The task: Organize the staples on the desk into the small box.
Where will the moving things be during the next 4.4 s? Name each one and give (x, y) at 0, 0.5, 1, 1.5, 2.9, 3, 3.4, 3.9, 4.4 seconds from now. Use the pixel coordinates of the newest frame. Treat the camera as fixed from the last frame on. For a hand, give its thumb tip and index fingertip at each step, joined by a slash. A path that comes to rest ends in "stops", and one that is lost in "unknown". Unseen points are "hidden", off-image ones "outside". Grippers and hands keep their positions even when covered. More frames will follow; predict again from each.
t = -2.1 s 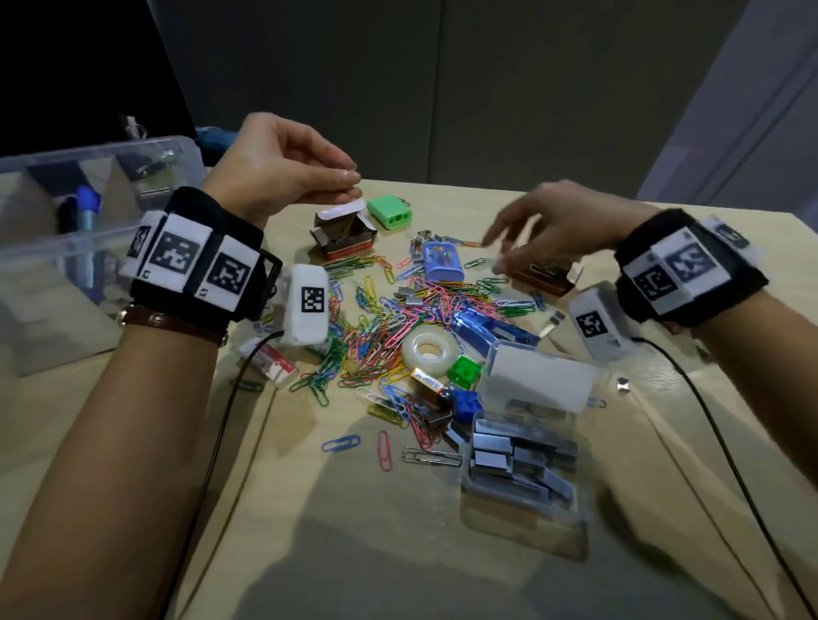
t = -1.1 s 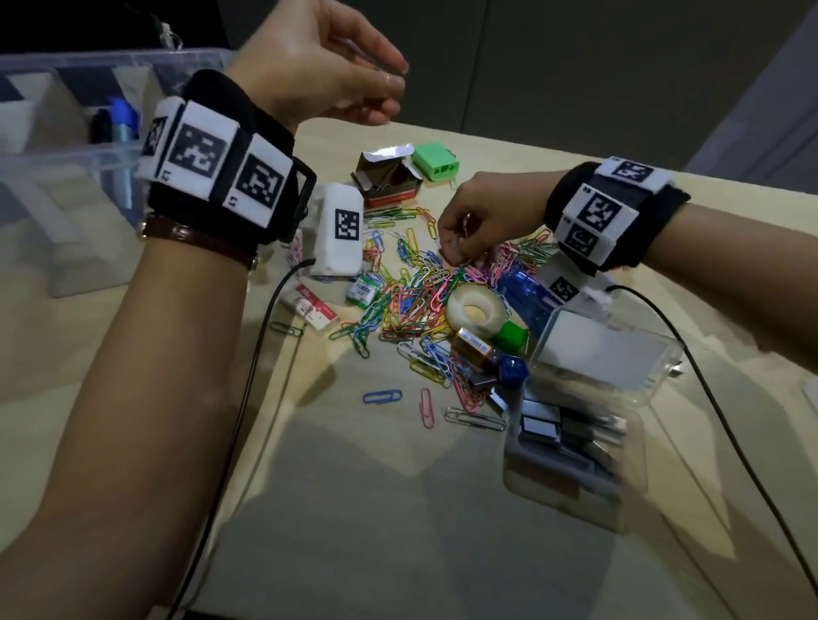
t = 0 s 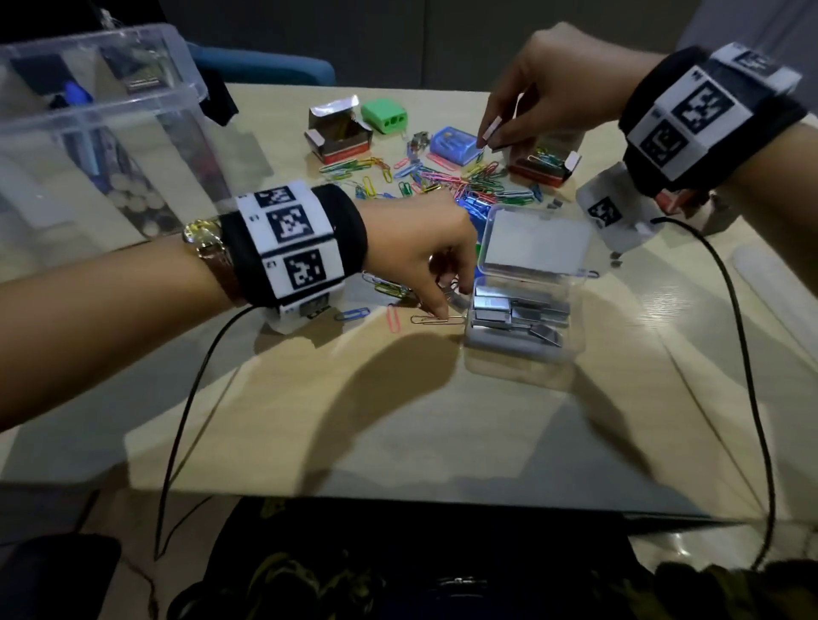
silver staple strip: (491, 129) (517, 120) (559, 84) (568, 81) (495, 129) (496, 132) (495, 141) (494, 147) (537, 121)
short silver staple strip: (455, 302) (441, 288) (449, 101) (438, 113) (479, 143) (480, 146) (487, 147) (492, 149) (537, 123)
left hand: (456, 319)/(467, 293) (437, 296)/(435, 274) (443, 90)/(452, 86) (439, 105)/(442, 100) (482, 126)/(460, 126) (485, 128)/(459, 127) (486, 132)/(457, 124) (494, 141)/(460, 126) (533, 126)/(500, 88)
right hand: (489, 146)/(483, 145) (521, 107)/(507, 108) (566, 81)/(550, 78) (573, 80)/(552, 84) (508, 135)/(500, 112) (508, 137)/(499, 112) (505, 147)/(502, 133) (500, 151)/(495, 129) (551, 120)/(549, 111)

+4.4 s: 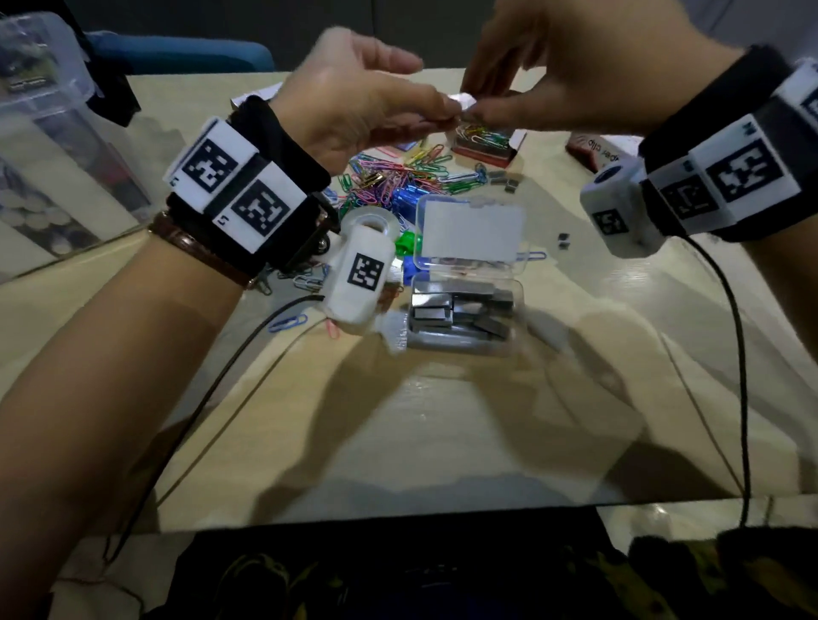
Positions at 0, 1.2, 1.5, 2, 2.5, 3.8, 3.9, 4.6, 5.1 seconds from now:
small clear plastic hinged box: (465, 284) (462, 294) (460, 297) stops
silver staple strip: (463, 101) (465, 325) (466, 329) (463, 320) stops
short silver staple strip: (460, 104) (465, 327) (466, 330) hidden hidden hidden hidden hidden hidden
silver staple strip: hidden hidden hidden hidden hidden hidden hidden (341, 92) (265, 68)
left hand: (454, 109)/(419, 67) (450, 219)/(443, 238) (449, 220)/(444, 239) (458, 175)/(432, 217) (443, 167)/(449, 156) (481, 202)/(471, 183) (467, 194)/(455, 176) (331, 91)/(338, 87) (256, 64)/(252, 59)
right hand: (470, 100)/(473, 90) (474, 328)/(476, 326) (478, 333)/(484, 324) (481, 248)/(493, 232) (527, 187)/(516, 171) (537, 169)/(543, 163) (525, 172)/(536, 163) (464, 170)/(456, 161) (407, 145)/(398, 147)

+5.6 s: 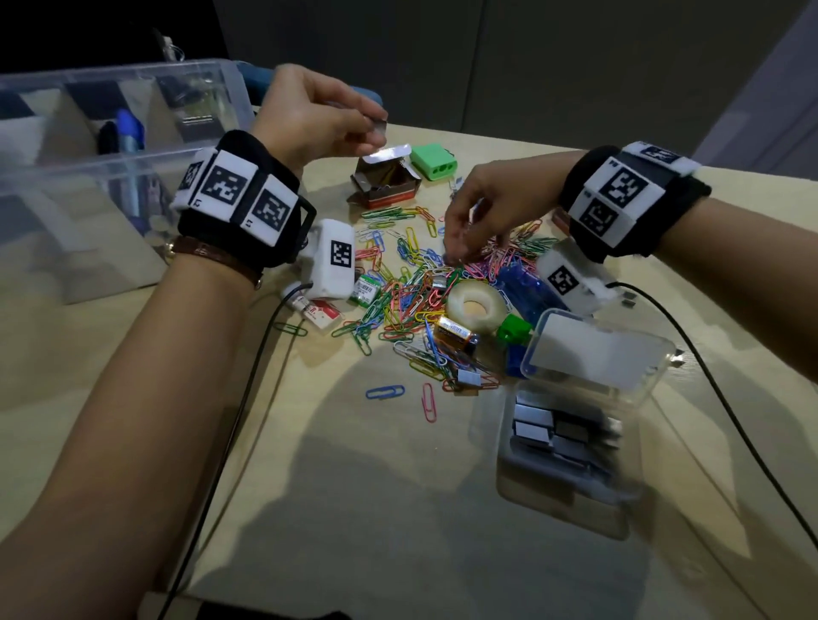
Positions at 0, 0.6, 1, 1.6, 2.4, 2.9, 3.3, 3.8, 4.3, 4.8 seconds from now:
silver staple strip: (378, 127) (378, 123) (353, 127) (411, 153) (429, 186) (439, 183) (495, 201) (496, 206) (524, 203) (544, 205)
silver staple strip: (469, 377) (469, 377) (469, 377) (469, 377) (456, 386) (576, 371) (576, 371) (574, 366) (575, 201) (557, 204)
left hand: (366, 122)/(379, 119) (366, 115)/(380, 111) (347, 118)/(353, 115) (410, 140)/(414, 140) (430, 173)/(434, 174) (436, 170)/(442, 174) (481, 200)/(494, 193) (487, 191)/(495, 195) (511, 192)/(520, 182) (531, 189)/(521, 173)
right hand: (455, 252)/(449, 255) (449, 203)/(454, 208) (462, 211)/(447, 208) (473, 183)/(487, 180) (460, 383)/(472, 362) (489, 339)/(495, 316) (564, 236)/(567, 211) (570, 381)/(559, 359) (584, 212)/(577, 193) (567, 221)/(564, 197)

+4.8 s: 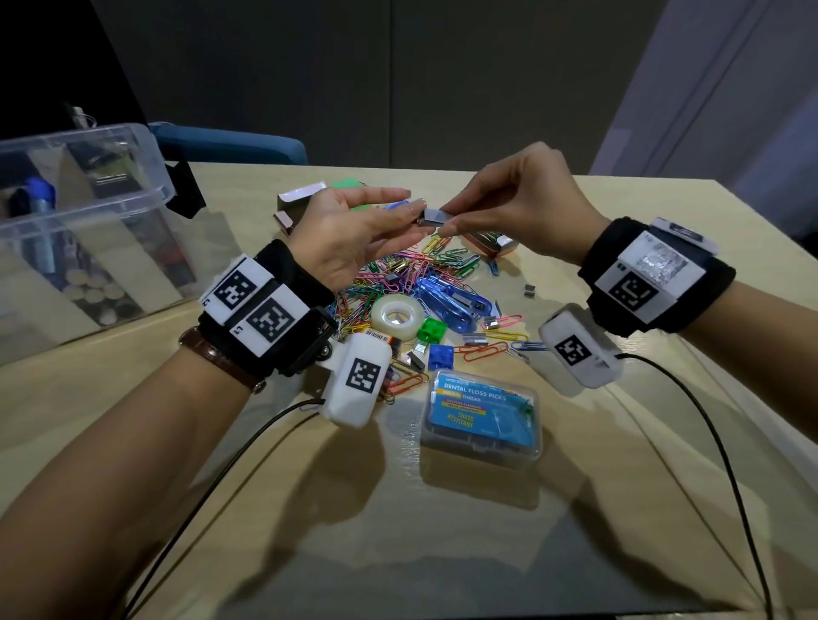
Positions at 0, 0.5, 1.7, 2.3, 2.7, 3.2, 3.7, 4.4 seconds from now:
small clear plastic hinged box: (482, 415) (482, 415) (487, 413) (477, 382) (473, 382) (471, 385) (471, 416) (447, 444)
silver staple strip: (428, 219) (440, 220) (489, 202) (490, 409) (492, 416) hidden hidden hidden
silver staple strip: (435, 216) (440, 220) (491, 205) (493, 414) (493, 420) (497, 429) hidden hidden
left hand: (415, 207)/(409, 195) (420, 193)/(405, 190) (490, 411)/(494, 364) (449, 314)/(431, 323) (451, 317)/(438, 328) (448, 326)/(447, 328) (448, 362)/(459, 338) (430, 415)/(442, 400)
right hand: (443, 229)/(443, 211) (443, 229)/(450, 211) (494, 203)/(502, 184) (502, 414)/(503, 405) (488, 423)/(494, 412) (487, 448)/(495, 426) (503, 324)/(482, 310) (474, 298)/(461, 298)

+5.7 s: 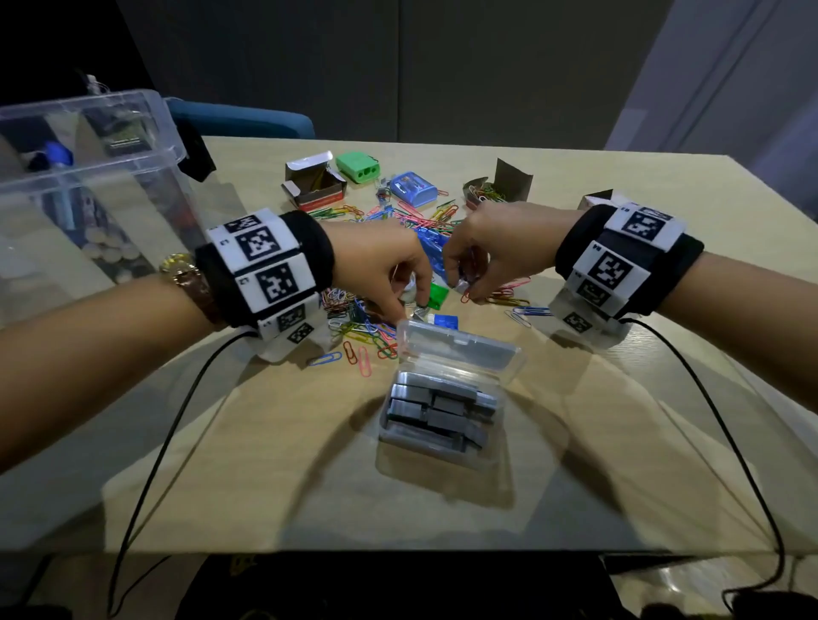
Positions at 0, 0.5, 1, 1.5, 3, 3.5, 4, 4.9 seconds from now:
silver staple strip: hidden hidden hidden (375, 206) (406, 194) (400, 199) (392, 194) (389, 209)
left hand: (413, 320)/(428, 302) (395, 293)/(404, 276) (370, 225)/(368, 235) (380, 220)/(369, 227) (366, 222)/(372, 212) (366, 219)/(374, 199) (368, 199)/(368, 183) (379, 202)/(371, 188)
right hand: (465, 299)/(454, 283) (443, 279)/(450, 264) (408, 250)/(411, 235) (376, 204)/(381, 200) (408, 210)/(393, 197) (414, 207)/(399, 189) (404, 197)/(397, 181) (397, 223)/(395, 201)

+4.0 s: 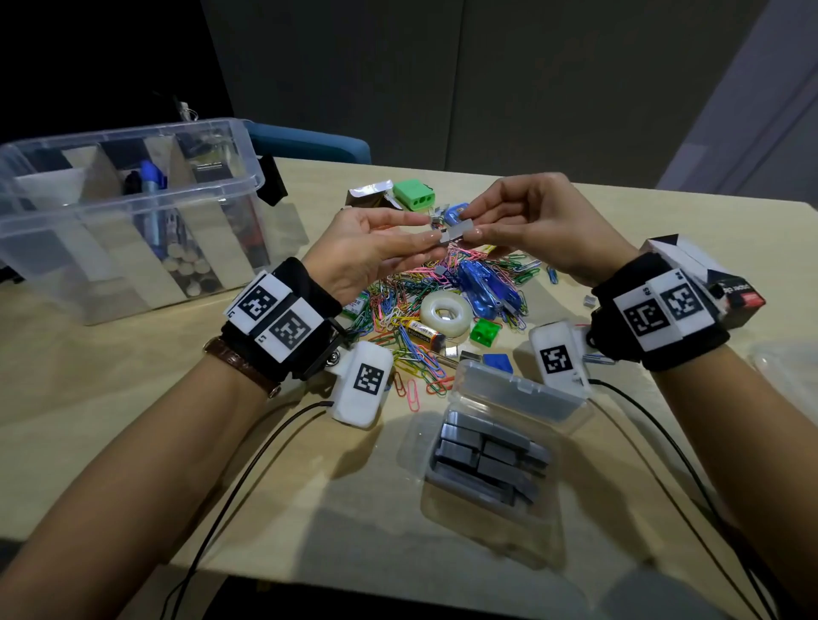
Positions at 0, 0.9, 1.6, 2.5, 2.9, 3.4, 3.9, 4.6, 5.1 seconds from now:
small clear plastic hinged box: (496, 442) (496, 442) (496, 442) (479, 372) (477, 372) (478, 370) (485, 397) (486, 405) (486, 405)
silver staple strip: (456, 231) (452, 245) (471, 234) (520, 354) (498, 377) (496, 387) hidden hidden hidden
left hand: (433, 235)/(432, 218) (444, 240)/(435, 223) (467, 260)/(459, 246) (457, 313)/(447, 315) (457, 314)/(444, 316) (456, 312)/(447, 315) (470, 322)/(459, 331) (424, 267)/(422, 256) (395, 272)/(399, 265)
right hand: (469, 236)/(462, 218) (459, 261)/(458, 238) (476, 241)/(478, 224) (522, 363)/(516, 340) (517, 370)/(502, 370) (508, 387)/(496, 380) (540, 261)/(547, 258) (467, 276)/(462, 260) (426, 277)/(444, 265)

